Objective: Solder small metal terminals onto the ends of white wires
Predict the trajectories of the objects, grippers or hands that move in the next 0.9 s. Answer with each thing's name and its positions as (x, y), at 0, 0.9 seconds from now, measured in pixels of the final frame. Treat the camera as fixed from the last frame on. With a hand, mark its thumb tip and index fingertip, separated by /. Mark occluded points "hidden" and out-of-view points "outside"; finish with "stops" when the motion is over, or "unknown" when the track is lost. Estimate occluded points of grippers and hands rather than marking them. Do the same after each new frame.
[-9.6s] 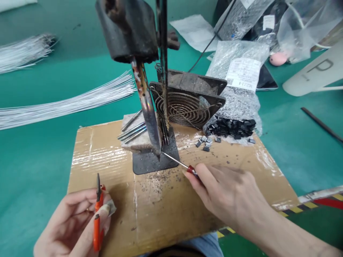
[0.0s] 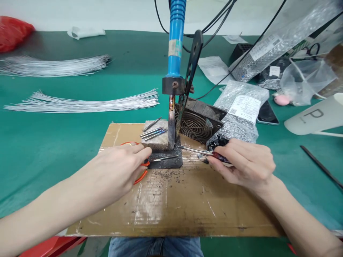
red-handled screwdriver: (213, 154) (263, 53)
right hand: (209, 155)/(216, 157) (203, 60)/(252, 102)

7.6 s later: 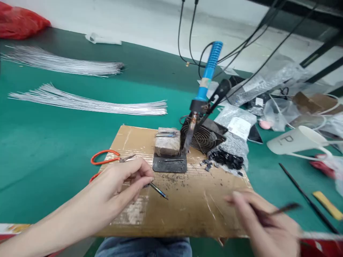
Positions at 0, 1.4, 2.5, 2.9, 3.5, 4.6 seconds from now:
red-handled screwdriver: (263, 216) (215, 189) (214, 186) (218, 185) stops
shiny soldering tip: (158, 190) (192, 187) (194, 182) (198, 182) stops
left hand: (151, 177)/(148, 187) (184, 210)/(183, 211) (179, 200)/(181, 201) (181, 196)/(175, 213) (182, 200)/(182, 201) (186, 198)/(187, 200)
right hand: (235, 196)/(230, 201) (192, 191)/(193, 191) (189, 185)/(196, 188) (197, 180)/(201, 186) (195, 183)/(197, 186) (199, 181)/(198, 186)

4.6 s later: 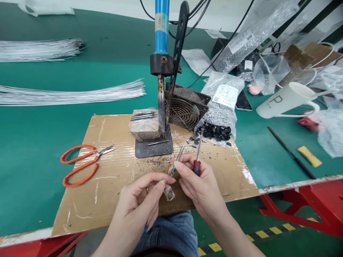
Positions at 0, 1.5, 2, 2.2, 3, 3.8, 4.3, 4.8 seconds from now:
red-handled screwdriver: (197, 162) (197, 160) (196, 160) (197, 159) (194, 158) (193, 157) (192, 157) (187, 155)
shiny soldering tip: (177, 161) (177, 162) (176, 162) (176, 162) (173, 160) (172, 158) (171, 158) (166, 154)
left hand: (167, 180)/(171, 181) (166, 188)/(170, 181) (169, 188)/(173, 181) (170, 188)/(174, 181) (168, 185)/(169, 180) (170, 183)/(169, 178) (170, 185)/(169, 180) (165, 174)/(165, 175)
right hand: (176, 161)/(179, 165) (173, 162)/(181, 166) (172, 162)/(180, 166) (171, 162)/(179, 166) (167, 162)/(176, 162) (166, 161)/(174, 161) (165, 161)/(174, 161) (162, 158)/(168, 159)

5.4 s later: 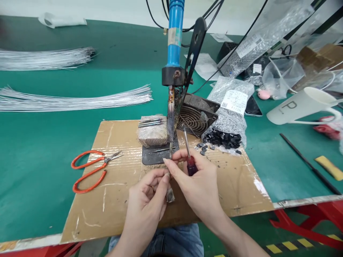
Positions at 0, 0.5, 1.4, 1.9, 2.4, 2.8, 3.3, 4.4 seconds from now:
red-handled screwdriver: (190, 158) (184, 155) (210, 145) (210, 144) (210, 144) (210, 143) (210, 143) (203, 139)
left hand: (171, 174)/(172, 174) (172, 166)/(172, 170) (175, 150)/(174, 155) (176, 148)/(173, 154) (177, 147)/(175, 153) (175, 149)/(170, 153) stops
right hand: (167, 159)/(173, 162) (170, 158)/(173, 156) (202, 144)/(203, 144) (201, 143)/(205, 141) (202, 143)/(208, 142) (202, 142)/(204, 139) (205, 141)/(205, 137) (199, 139)/(228, 149)

